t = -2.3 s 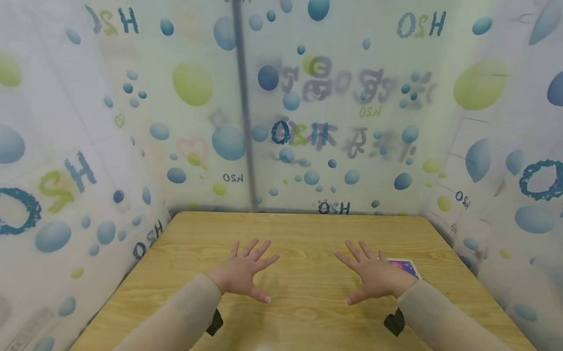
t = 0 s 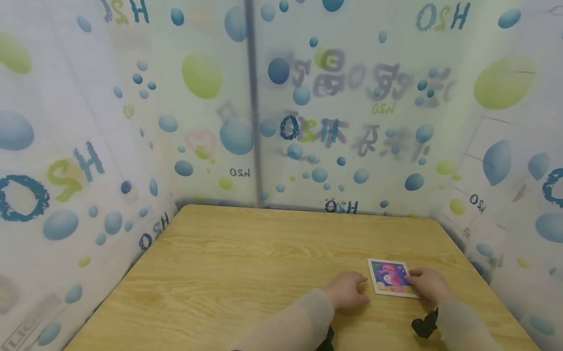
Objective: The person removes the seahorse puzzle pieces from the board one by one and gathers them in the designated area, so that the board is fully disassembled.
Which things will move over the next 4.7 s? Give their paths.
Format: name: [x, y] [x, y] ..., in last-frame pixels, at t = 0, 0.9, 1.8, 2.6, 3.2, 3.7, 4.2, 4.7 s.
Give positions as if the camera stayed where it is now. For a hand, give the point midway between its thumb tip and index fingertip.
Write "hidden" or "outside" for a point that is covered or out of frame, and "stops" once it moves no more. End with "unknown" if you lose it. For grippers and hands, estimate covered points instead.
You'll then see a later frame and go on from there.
square seahorse puzzle board: [392, 278] [358, 276] [324, 277] [309, 285] stops
blue-green corner puzzle piece: [377, 266] [344, 263] [312, 266] [298, 273] stops
pink seahorse head puzzle piece: [388, 268] [355, 265] [323, 267] [308, 274] [308, 274] [308, 274] [308, 274] hidden
left hand: [365, 291] [338, 286] [303, 289] [289, 297] [301, 304] [303, 306] [303, 305] [300, 297]
right hand: [401, 277] [370, 274] [335, 277] [320, 293] [320, 294] [321, 292] [299, 271] [298, 277]

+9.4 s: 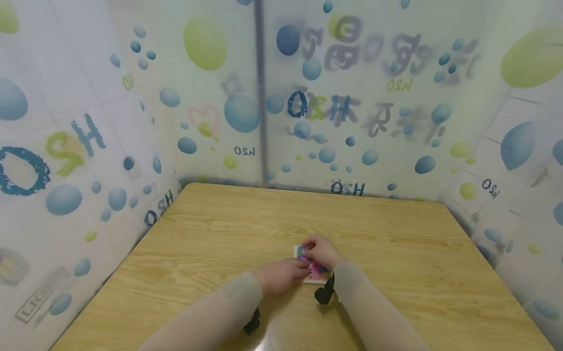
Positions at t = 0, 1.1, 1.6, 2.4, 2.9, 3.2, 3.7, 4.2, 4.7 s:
blue-green corner puzzle piece: [302, 252] [302, 251] [303, 249] [312, 245] [336, 244] [349, 244] [360, 244] [363, 243] [367, 243]
right hand: [297, 251] [298, 248] [300, 246] [309, 243] [330, 241] [344, 241] [355, 243] [358, 241] [364, 241]

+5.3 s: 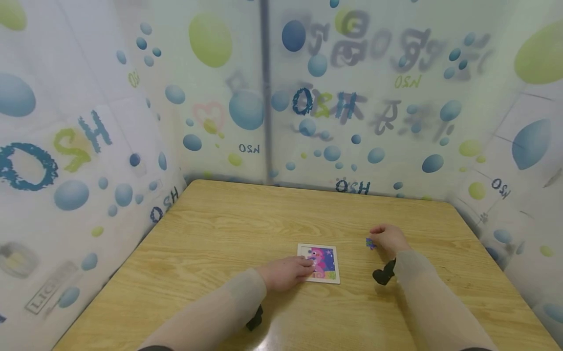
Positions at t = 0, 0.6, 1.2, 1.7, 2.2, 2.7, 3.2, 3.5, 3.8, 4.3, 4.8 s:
right hand: [365, 235] [332, 234] [304, 250] [304, 254] [304, 254] stops

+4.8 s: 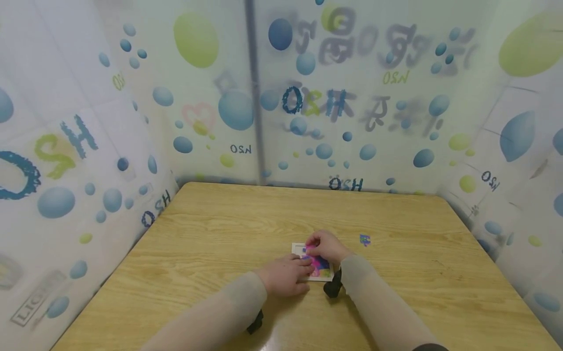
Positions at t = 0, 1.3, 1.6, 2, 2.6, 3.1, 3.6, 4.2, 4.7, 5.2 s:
pink seahorse head puzzle piece: [311, 250] [312, 249] [311, 250] [310, 251] [311, 248] [315, 247] [328, 247] [347, 248] [361, 248] [374, 246]
right hand: [301, 250] [303, 249] [303, 247] [305, 248] [306, 245] [310, 242] [324, 242] [341, 245] [356, 245] [369, 245]

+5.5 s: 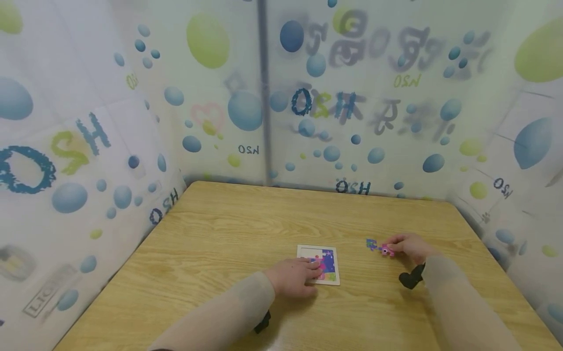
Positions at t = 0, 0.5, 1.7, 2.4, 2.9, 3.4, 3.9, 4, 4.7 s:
right hand: [381, 248] [385, 244] [385, 244] [366, 236] [331, 241] [319, 254] stops

